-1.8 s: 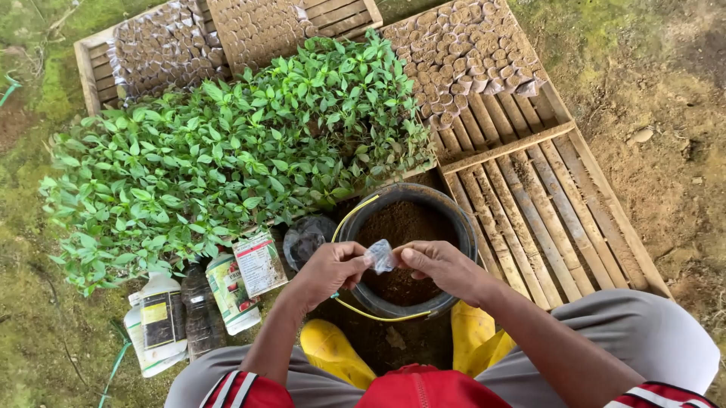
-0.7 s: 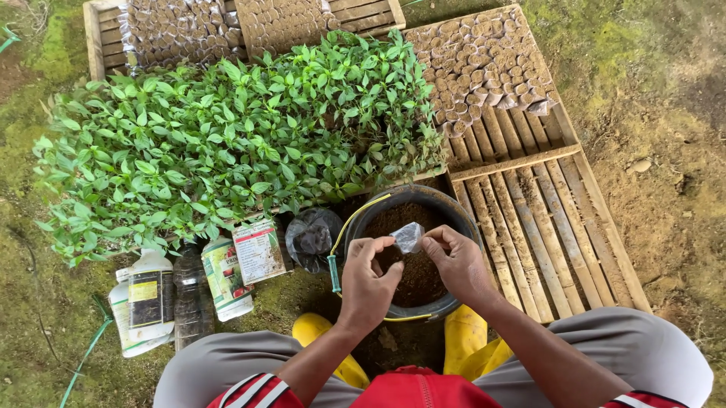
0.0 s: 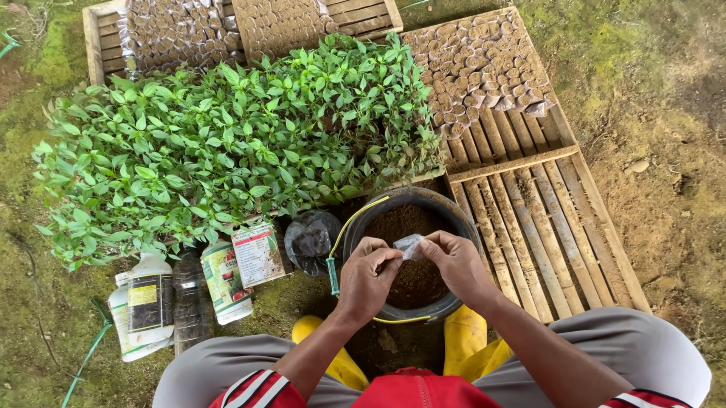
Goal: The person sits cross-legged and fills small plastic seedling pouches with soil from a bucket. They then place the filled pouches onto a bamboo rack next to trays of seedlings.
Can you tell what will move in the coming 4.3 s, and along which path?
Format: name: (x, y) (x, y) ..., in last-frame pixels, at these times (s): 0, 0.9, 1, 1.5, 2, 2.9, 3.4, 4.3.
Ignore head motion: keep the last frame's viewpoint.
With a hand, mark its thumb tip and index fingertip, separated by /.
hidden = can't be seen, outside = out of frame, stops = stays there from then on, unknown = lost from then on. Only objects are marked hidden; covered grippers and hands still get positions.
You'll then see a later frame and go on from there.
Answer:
small clear plastic seedling pouch: (408, 246) (408, 248) (409, 246) (412, 245) (391, 233) (384, 255) stops
left hand: (396, 256)/(400, 257) (395, 257)/(399, 251) (398, 263)/(401, 249) (397, 268)/(400, 244) (389, 270)/(386, 234) (378, 283)/(386, 258) (380, 281)/(390, 265) (386, 268)/(384, 241)
right hand: (426, 239)/(417, 252) (425, 240)/(417, 254) (425, 239)/(416, 251) (424, 245)/(421, 251) (413, 247)/(423, 221) (403, 208)/(400, 214) (394, 218)/(381, 226) (388, 256)/(383, 240)

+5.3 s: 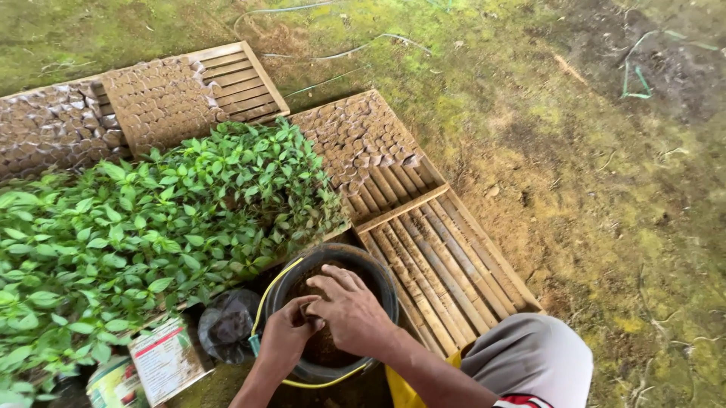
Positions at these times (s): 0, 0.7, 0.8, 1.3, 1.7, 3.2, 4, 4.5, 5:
small clear plastic seedling pouch: (310, 314) (312, 318) (313, 317) (321, 317) (319, 318) (378, 223) (362, 233) (365, 231) (368, 231)
left hand: (320, 323)/(321, 301) (317, 327)/(316, 307) (319, 326)/(319, 308) (326, 327)/(320, 304) (327, 325)/(321, 304) (317, 338)/(301, 298) (313, 336)/(301, 302) (316, 338)/(305, 305) (317, 340)/(307, 311)
right hand: (327, 312)/(312, 312) (337, 323)/(336, 312) (337, 293)/(335, 296) (321, 257)/(324, 287) (314, 271)/(314, 302) (378, 221)/(380, 225) (367, 232)/(365, 227) (371, 235)/(377, 221) (366, 237)/(370, 227)

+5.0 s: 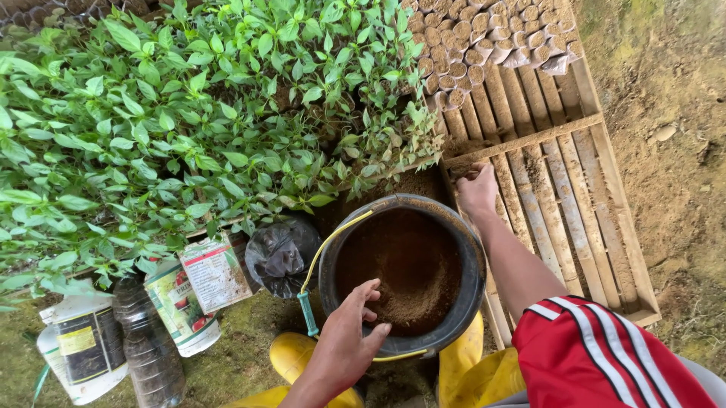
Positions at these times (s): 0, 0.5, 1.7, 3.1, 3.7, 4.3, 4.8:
small clear plastic seedling pouch: hidden hidden (360, 300) (381, 324) (353, 299) (364, 290) (359, 289)
left hand: (385, 332)/(376, 285) (278, 272)/(282, 281) (350, 322)/(355, 309) (366, 353)/(374, 304) (353, 330)/(360, 295) (355, 314)/(366, 290) (357, 317)/(364, 305)
right hand: (461, 182)/(469, 169) (477, 174)/(474, 159) (425, 326)/(417, 302) (396, 327)/(393, 332) (369, 302)/(370, 272) (404, 239)/(388, 259) (371, 271)/(360, 308)

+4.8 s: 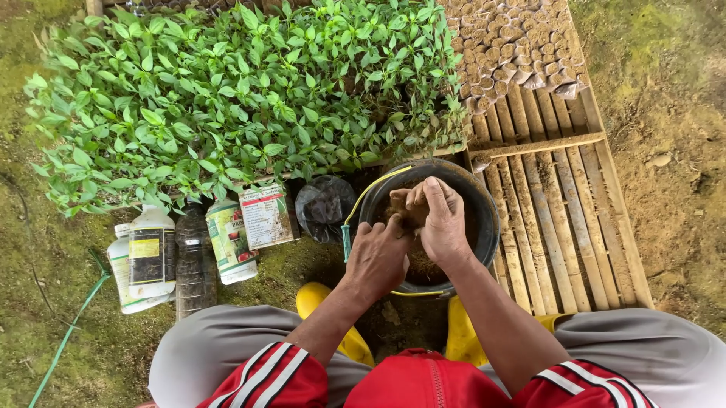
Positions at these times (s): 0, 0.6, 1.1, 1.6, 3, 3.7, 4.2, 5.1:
left hand: (399, 246)/(405, 239) (402, 245)/(412, 229) (411, 240)/(410, 217) (422, 243)/(421, 217) (420, 234)/(418, 211) (419, 241)/(421, 218) (421, 242)/(417, 218) (413, 242)/(413, 207)
right hand: (430, 178)/(418, 206) (405, 239)/(399, 214) (406, 231)/(403, 217) (415, 235)/(403, 213) (423, 238)/(435, 220) (473, 167)/(464, 195) (448, 179)/(441, 215) (424, 244)/(418, 216)

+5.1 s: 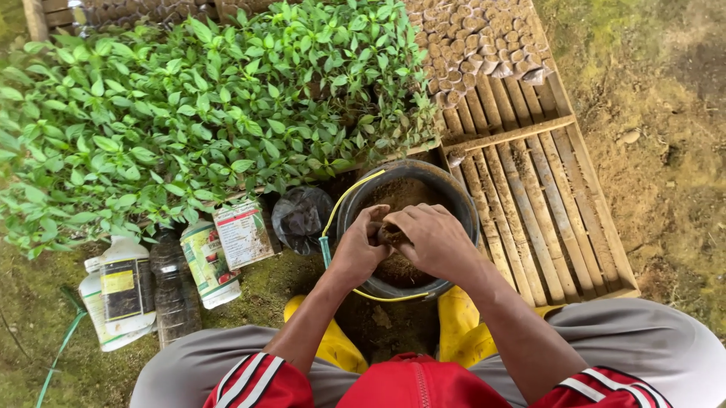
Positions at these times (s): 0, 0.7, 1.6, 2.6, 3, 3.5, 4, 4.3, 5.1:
small clear plastic seedling pouch: (388, 233) (485, 158) (466, 151) (462, 155) stops
small clear plastic seedling pouch: hidden hidden hidden hidden hidden (348, 218) (370, 227) (374, 226) (363, 221)
left hand: (390, 243)/(387, 207) (384, 240)/(372, 200) (386, 239)/(379, 210) (288, 229)/(282, 229) (282, 219)/(282, 222) (343, 227)/(351, 225) (361, 234)/(366, 231) (361, 233)/(368, 222) (359, 248)/(356, 213)
right hand: (399, 245)/(391, 217) (485, 170)/(478, 159) (471, 161)/(481, 142) (514, 220)/(503, 203) (499, 209)/(491, 189) (437, 226)/(428, 212) (391, 228)/(388, 235) (401, 224)/(394, 234) (395, 270)/(388, 276)

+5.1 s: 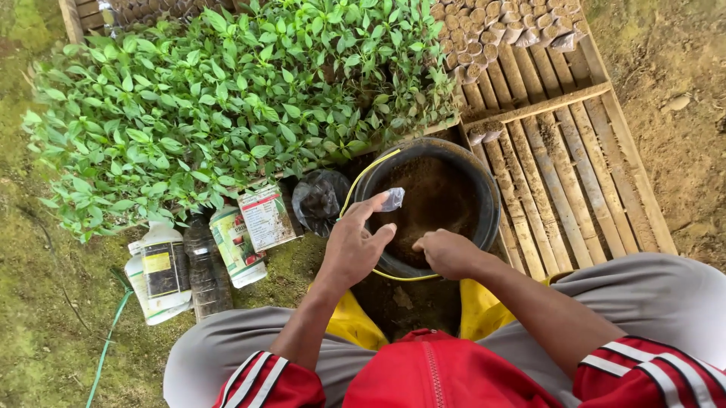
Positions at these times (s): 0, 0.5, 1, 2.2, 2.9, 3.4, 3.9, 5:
small clear plastic seedling pouch: (391, 199) (389, 204) (403, 217) (405, 213) (405, 209) (406, 214) (402, 210) (413, 221)
left hand: (388, 226)/(384, 192) (393, 238)/(395, 205) (398, 246)/(407, 222) (399, 239)/(410, 212) (413, 223)/(410, 207) (417, 222)/(415, 202) (415, 220)/(411, 203) (427, 234)/(422, 212)
right hand: (425, 248)/(419, 255) (409, 237)/(412, 212) (440, 166)/(423, 179) (416, 222)/(400, 193) (399, 219)/(395, 207) (443, 209)/(407, 206) (439, 219)/(447, 200) (430, 165)/(427, 202)

